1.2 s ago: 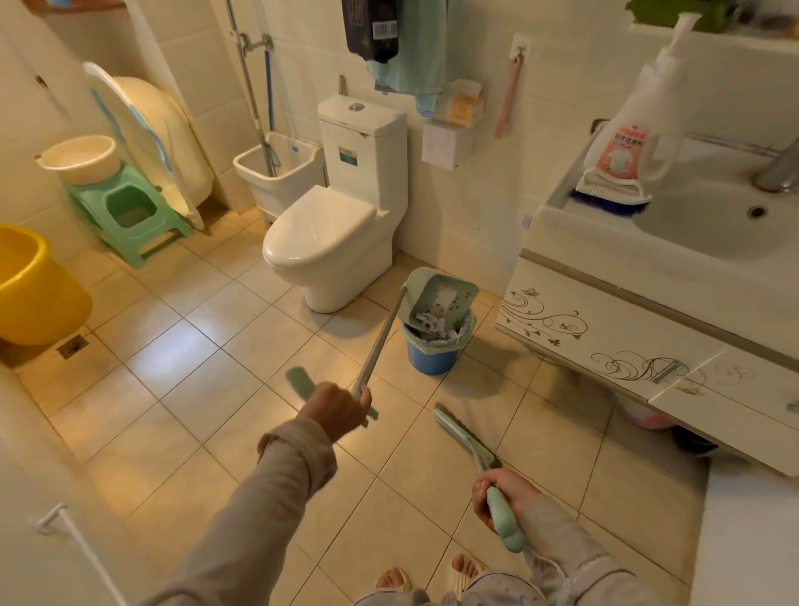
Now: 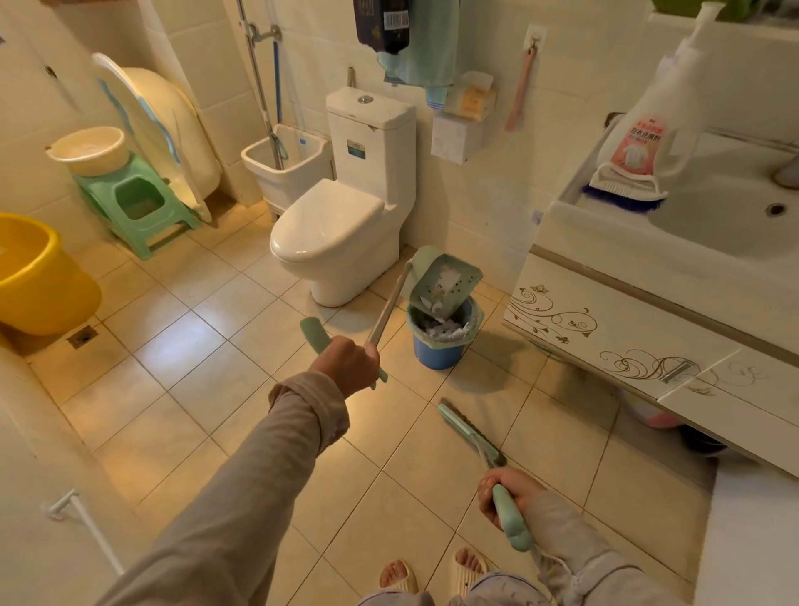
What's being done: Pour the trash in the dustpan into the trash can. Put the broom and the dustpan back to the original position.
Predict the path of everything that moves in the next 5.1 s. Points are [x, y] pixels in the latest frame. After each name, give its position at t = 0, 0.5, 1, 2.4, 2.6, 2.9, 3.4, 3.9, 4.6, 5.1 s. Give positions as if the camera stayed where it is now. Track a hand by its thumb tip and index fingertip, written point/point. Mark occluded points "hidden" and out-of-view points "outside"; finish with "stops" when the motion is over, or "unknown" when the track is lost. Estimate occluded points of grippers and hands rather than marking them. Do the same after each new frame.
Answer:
green long-handled dustpan: hidden [447, 295] [431, 282] [334, 460] [338, 449] [336, 424] [276, 410] [165, 391] [89, 296] [54, 237]
green broom with metal handle: [489, 465] [487, 462] [478, 455] [439, 446] [444, 428] [456, 400] [381, 332] [290, 319] [201, 270] [136, 195]
right hand: [485, 481]/[484, 496] [476, 490]/[484, 495] [470, 484]/[470, 496] [438, 455]/[435, 457] [445, 421]/[436, 425] [458, 408]/[454, 399] [383, 345]/[388, 326] [291, 324]/[287, 308] [207, 272]/[198, 258] [136, 203]/[128, 191]

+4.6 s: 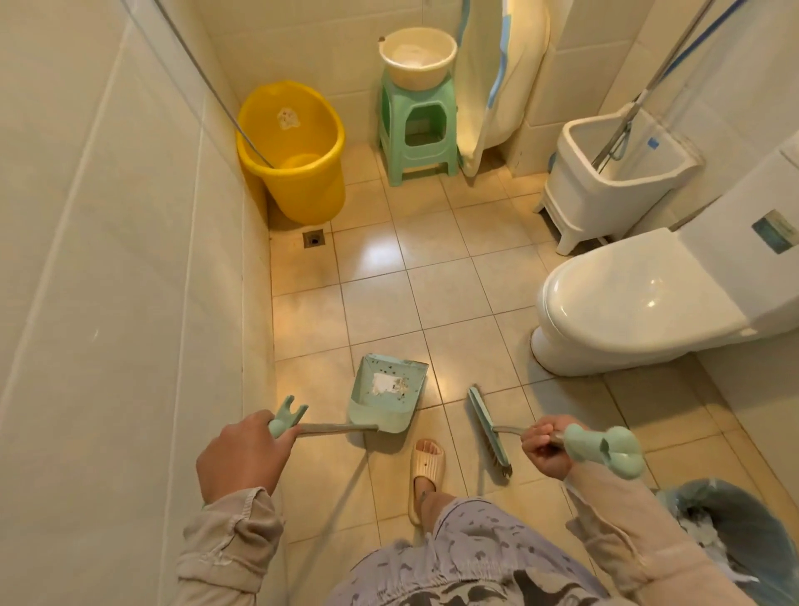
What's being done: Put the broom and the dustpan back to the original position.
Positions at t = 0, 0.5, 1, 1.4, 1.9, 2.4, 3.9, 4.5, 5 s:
green long-handled dustpan: [387, 392] [374, 266] [410, 146] [464, 106] [509, 78] [556, 41] [670, 54] [695, 74] [704, 66]
green broom with metal handle: [531, 434] [494, 249] [484, 191] [510, 153] [560, 103] [561, 82] [691, 77] [726, 68] [767, 75]
left hand: [299, 414]/[278, 430] [313, 246]/[295, 260] [371, 113]/[357, 118] [431, 77]/[420, 79] [493, 45]/[486, 45] [571, 27]/[575, 30] [727, 56]/[734, 48] [772, 60]/[769, 73] [772, 57]/[775, 67]
right hand: [531, 430]/[543, 423] [485, 245]/[489, 232] [477, 183]/[481, 168] [509, 146]/[516, 127] [555, 97]/[567, 79] [561, 72]/[570, 65] [713, 75]/[723, 52] [743, 50]/[748, 47] [787, 70]/outside

